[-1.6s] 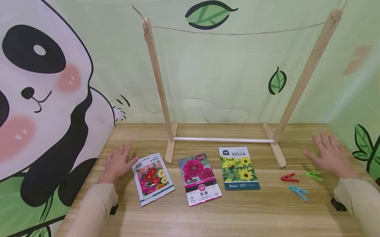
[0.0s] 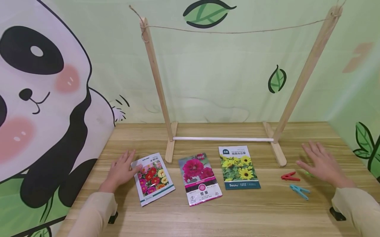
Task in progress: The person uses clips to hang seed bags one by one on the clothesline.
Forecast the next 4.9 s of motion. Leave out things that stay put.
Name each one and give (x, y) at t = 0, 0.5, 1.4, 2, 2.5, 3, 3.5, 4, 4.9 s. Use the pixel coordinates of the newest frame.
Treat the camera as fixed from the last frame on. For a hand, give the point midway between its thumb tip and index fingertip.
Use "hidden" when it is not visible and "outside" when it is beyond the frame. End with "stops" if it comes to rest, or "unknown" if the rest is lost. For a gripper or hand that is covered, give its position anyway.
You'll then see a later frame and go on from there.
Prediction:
right hand: (289, 150) (287, 152) (282, 157) (280, 160) (279, 162) (279, 165) (280, 168) stops

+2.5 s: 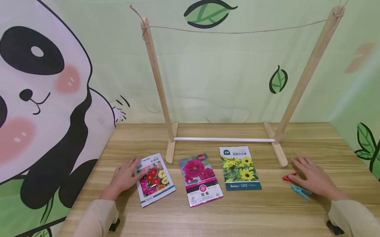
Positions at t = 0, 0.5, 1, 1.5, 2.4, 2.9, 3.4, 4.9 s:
red clothespin: (290, 178) (290, 178) (290, 178) (290, 178) (291, 177) (291, 176) (290, 174) (288, 167)
left hand: (145, 161) (144, 161) (142, 162) (142, 162) (139, 161) (138, 160) (138, 158) (137, 156)
right hand: (280, 163) (280, 166) (281, 168) (282, 170) (283, 171) (284, 171) (283, 169) (281, 162)

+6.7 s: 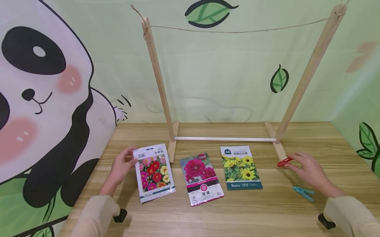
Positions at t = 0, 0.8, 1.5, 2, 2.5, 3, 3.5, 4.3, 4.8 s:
white seed packet with multicolored flowers: (154, 172) (155, 171) (155, 169) (156, 167) (156, 165) (156, 164) (156, 162) (159, 158) (160, 157)
red clothespin: (284, 163) (284, 161) (283, 160) (283, 157) (281, 155) (280, 153) (278, 151) (275, 146) (273, 144)
left hand: (139, 151) (139, 149) (139, 147) (139, 146) (140, 144) (140, 142) (140, 141) (142, 138) (143, 136)
right hand: (276, 158) (276, 157) (274, 155) (274, 153) (272, 151) (271, 149) (269, 147) (266, 143) (264, 139)

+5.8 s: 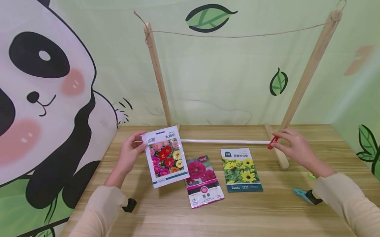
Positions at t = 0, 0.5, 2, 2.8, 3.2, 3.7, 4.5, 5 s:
white seed packet with multicolored flowers: (166, 157) (167, 156) (174, 152) (176, 149) (177, 148) (178, 145) (179, 143) (180, 140)
red clothespin: (273, 142) (274, 141) (271, 135) (270, 130) (268, 129) (266, 127) (263, 124) (260, 122)
left hand: (148, 136) (149, 135) (156, 131) (157, 128) (159, 127) (160, 125) (162, 122) (161, 121)
right hand: (263, 138) (264, 137) (261, 132) (260, 128) (259, 127) (256, 124) (253, 122) (250, 120)

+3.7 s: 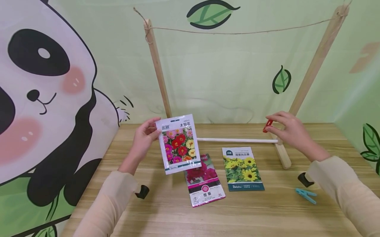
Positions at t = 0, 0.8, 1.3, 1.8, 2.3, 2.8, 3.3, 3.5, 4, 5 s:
white seed packet with multicolored flowers: (179, 144) (180, 141) (181, 139) (184, 138) (187, 136) (189, 134) (189, 131) (189, 130) (189, 127) (190, 122)
red clothespin: (268, 126) (265, 123) (262, 121) (261, 118) (260, 115) (258, 113) (257, 109) (256, 107) (255, 103) (253, 98)
left hand: (161, 124) (163, 121) (162, 120) (166, 118) (169, 116) (171, 113) (171, 111) (172, 110) (171, 108) (171, 103)
right hand: (258, 123) (255, 120) (252, 119) (251, 116) (250, 113) (247, 111) (247, 108) (246, 106) (245, 103) (243, 98)

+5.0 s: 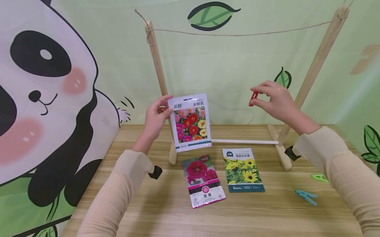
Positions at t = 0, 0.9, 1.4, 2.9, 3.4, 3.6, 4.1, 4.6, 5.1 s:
white seed packet with multicolored flowers: (191, 123) (190, 120) (190, 118) (189, 112) (189, 111) (190, 110) (190, 108) (190, 106) (189, 104)
red clothespin: (254, 99) (248, 93) (247, 89) (244, 80) (243, 77) (243, 76) (242, 73) (241, 71) (241, 68)
left hand: (172, 103) (171, 100) (171, 99) (170, 92) (169, 91) (170, 90) (169, 88) (169, 86) (168, 83)
right hand: (244, 98) (240, 92) (238, 89) (234, 80) (234, 78) (234, 76) (234, 73) (233, 70) (233, 68)

